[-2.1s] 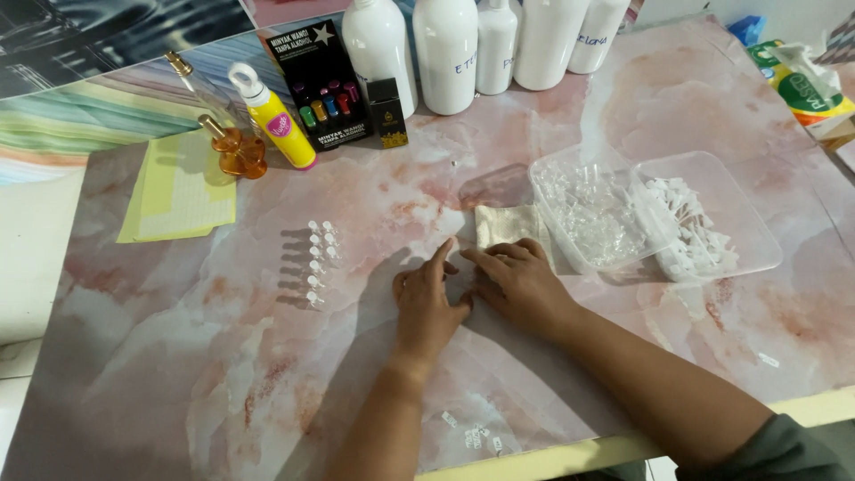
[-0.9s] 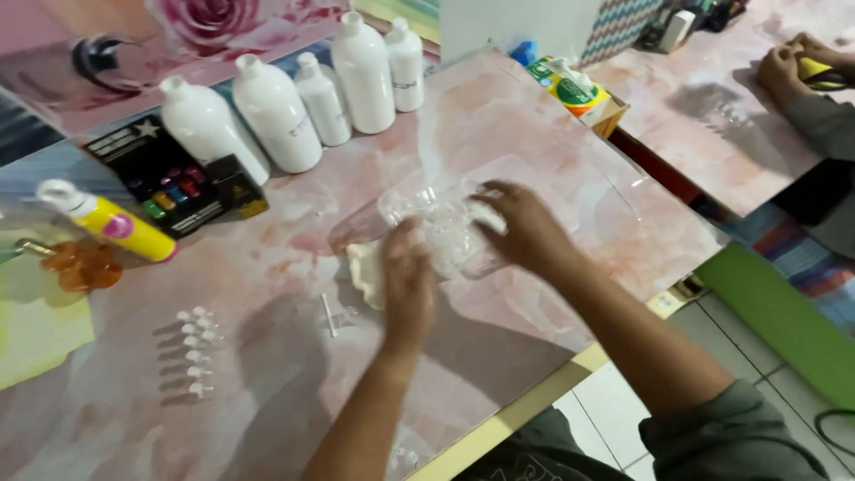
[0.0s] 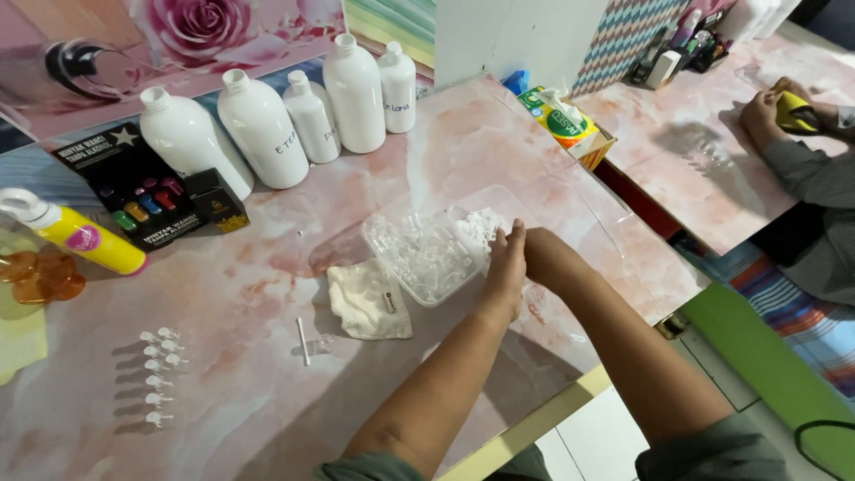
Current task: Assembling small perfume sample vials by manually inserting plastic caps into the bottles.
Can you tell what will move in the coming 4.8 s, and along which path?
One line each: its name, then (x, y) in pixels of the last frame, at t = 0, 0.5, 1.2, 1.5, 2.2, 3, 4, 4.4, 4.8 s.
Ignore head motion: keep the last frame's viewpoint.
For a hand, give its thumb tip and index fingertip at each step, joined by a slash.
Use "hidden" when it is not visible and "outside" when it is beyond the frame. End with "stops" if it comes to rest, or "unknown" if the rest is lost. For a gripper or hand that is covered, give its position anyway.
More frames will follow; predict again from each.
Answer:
clear sample vial: (321, 345) (321, 345) hidden hidden (327, 342) (342, 345) (340, 346) (329, 341) (322, 340)
white plastic vial cap: hidden hidden hidden (332, 308) (338, 309) (335, 327) (332, 334) (323, 336) (324, 333)
left hand: (520, 217)/(497, 231) (522, 218)/(509, 225) (371, 328)/(339, 286) (350, 360)/(284, 320) (333, 350)/(325, 333) (345, 362)/(333, 359) (345, 357)/(337, 345) (334, 349)/(324, 334) (326, 348)/(320, 332)
right hand: (513, 249)/(509, 239) (518, 239)/(516, 227) (368, 285)/(376, 269) (333, 313)/(341, 301) (337, 308)/(344, 292) (339, 319)/(341, 304) (333, 329)/(339, 308) (333, 335)/(329, 308) (341, 333)/(323, 323)

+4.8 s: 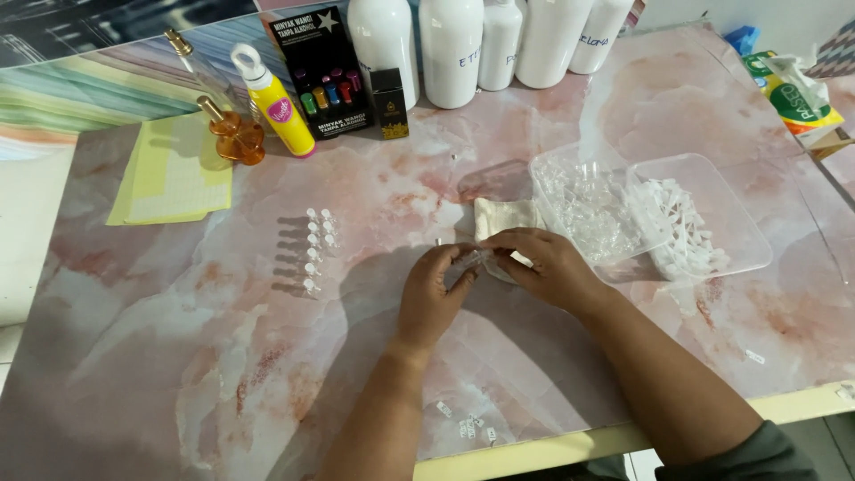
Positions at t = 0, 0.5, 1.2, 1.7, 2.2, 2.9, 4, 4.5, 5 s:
white plastic vial cap: (481, 253) (481, 254) (484, 259) (482, 252) (485, 256) (484, 249) (475, 234) (482, 243) (479, 247)
left hand: (475, 269)/(475, 251) (478, 265)/(468, 244) (480, 268)/(473, 249) (472, 265)/(467, 244) (482, 269)/(478, 248) (481, 268)/(469, 246) (487, 273)/(436, 217) (478, 271)/(443, 217) (472, 277)/(446, 221)
right hand: (496, 258)/(485, 242) (487, 261)/(485, 230) (490, 259)/(489, 256) (493, 255)/(485, 241) (487, 254)/(491, 258) (492, 253)/(488, 239) (477, 271)/(471, 233) (481, 274)/(481, 221) (479, 277)/(479, 227)

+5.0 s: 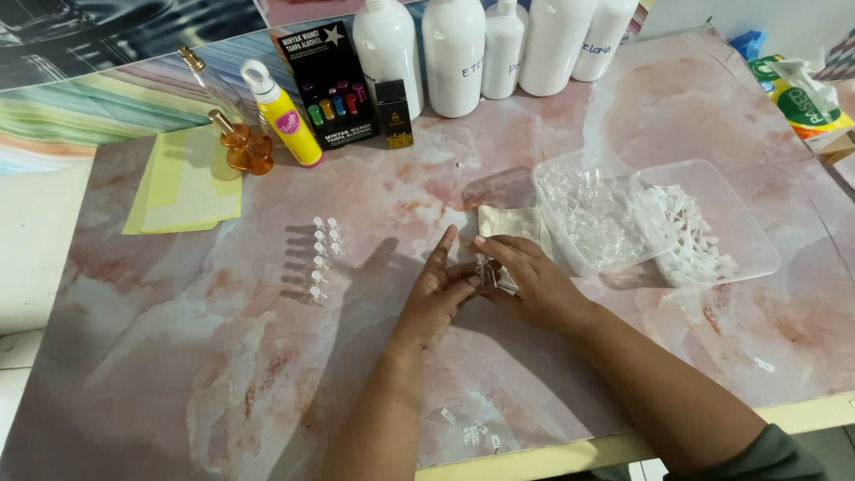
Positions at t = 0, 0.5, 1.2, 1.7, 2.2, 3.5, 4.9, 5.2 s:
clear sample vial: (485, 270) (481, 268) (476, 267) (355, 262) (344, 268) (338, 264) stops
white plastic vial cap: (481, 257) (478, 257) (478, 258) (353, 254) (342, 263) stops
left hand: (475, 285)/(449, 230) (489, 288)/(447, 228) (480, 281)/(443, 238) (353, 274)/(343, 272) (358, 275)/(343, 277) (368, 269)/(343, 274) (549, 263)/(541, 239) (624, 203)/(647, 183)
right hand: (481, 286)/(480, 237) (474, 302)/(479, 238) (468, 273)/(471, 252) (355, 272)/(352, 245) (348, 281)/(344, 241) (354, 251)/(352, 229) (540, 310)/(532, 289) (618, 232)/(616, 207)

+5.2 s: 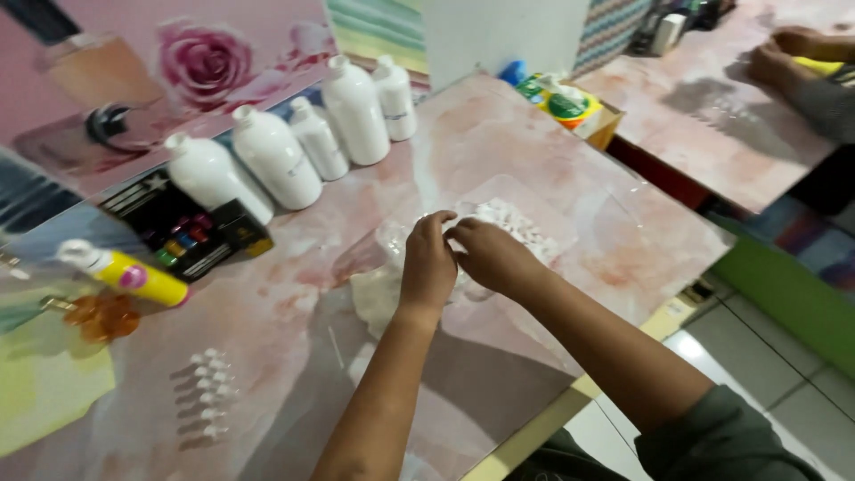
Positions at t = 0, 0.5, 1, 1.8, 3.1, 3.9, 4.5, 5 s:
white cotton swab: (337, 347) (337, 347) (337, 347) (337, 347) (362, 311) (353, 335) stops
clear sample vial: hidden hidden hidden (343, 359) (325, 357) (339, 359) stops
left hand: (445, 235)/(451, 215) (456, 254)/(455, 226) (463, 242)/(456, 209) (355, 358)/(346, 336) (337, 355)/(319, 340) (355, 358)/(333, 333) (342, 354)/(319, 329) (340, 353)/(310, 329)
right hand: (457, 257)/(448, 237) (471, 253)/(460, 249) (460, 241)/(445, 226) (353, 359)/(337, 343) (361, 320)/(346, 301) (349, 327)/(352, 319) stops

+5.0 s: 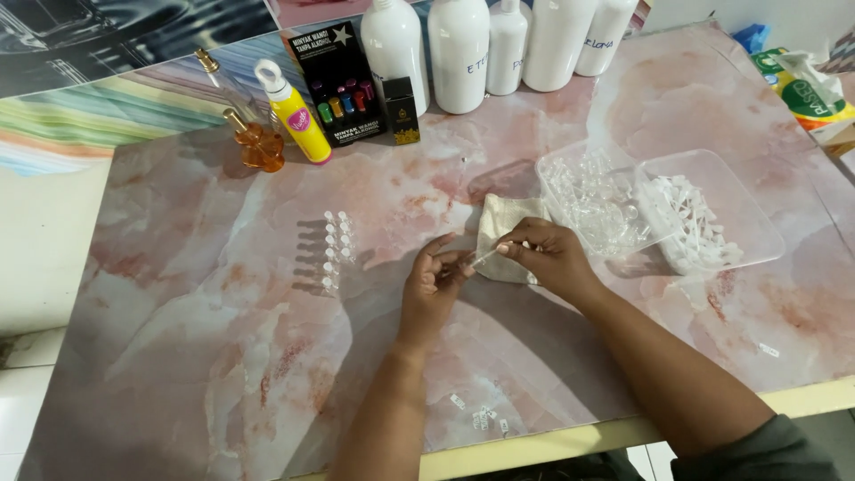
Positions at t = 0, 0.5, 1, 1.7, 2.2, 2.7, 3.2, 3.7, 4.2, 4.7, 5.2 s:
left hand: (473, 268)/(453, 233) (480, 273)/(462, 236) (480, 272)/(462, 237) (479, 273)/(463, 239) (488, 280)/(467, 241) (490, 280)/(470, 242) (490, 283)/(470, 243) (488, 282)/(469, 243) (498, 292)/(483, 255) (487, 282)/(487, 274) (479, 275)/(470, 244)

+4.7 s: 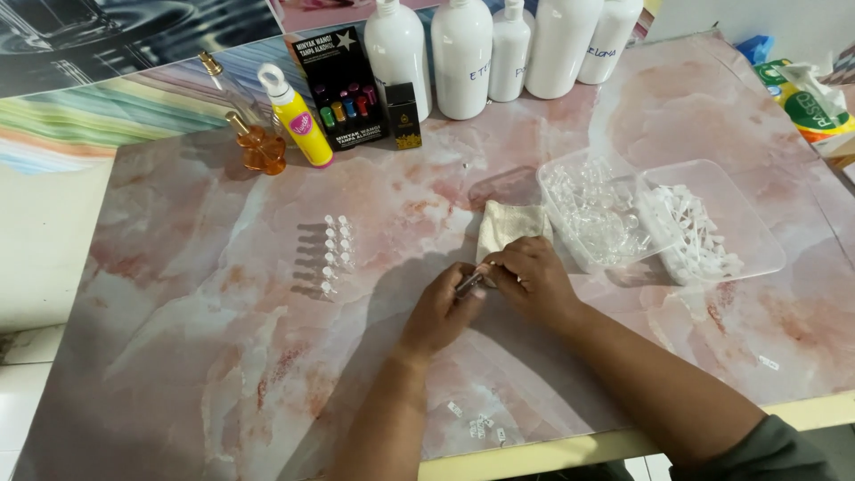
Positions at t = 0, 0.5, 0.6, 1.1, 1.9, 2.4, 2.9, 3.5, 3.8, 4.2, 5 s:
white cotton swab: (477, 274) (482, 265) (479, 268) (479, 265) (489, 259) (498, 261) (485, 271) (484, 271) (488, 267) (487, 269) (478, 263)
left hand: (483, 288)/(483, 281) (476, 281)/(467, 250) (479, 287)/(460, 246) (475, 279)/(457, 245) (483, 282)/(471, 259) (476, 277)/(483, 263) (484, 286)/(474, 265) (486, 284)/(471, 265) (488, 284)/(472, 263) (490, 289)/(474, 263) (479, 283)/(474, 254)
right hand: (482, 264)/(484, 262) (488, 246)/(487, 253) (492, 260)/(492, 254) (488, 255)/(486, 263) (505, 234)/(502, 251) (514, 235)/(502, 251) (496, 269)/(491, 263) (494, 266)/(491, 262) (502, 261)/(498, 255) (498, 263)/(494, 258) (496, 252)/(498, 249)

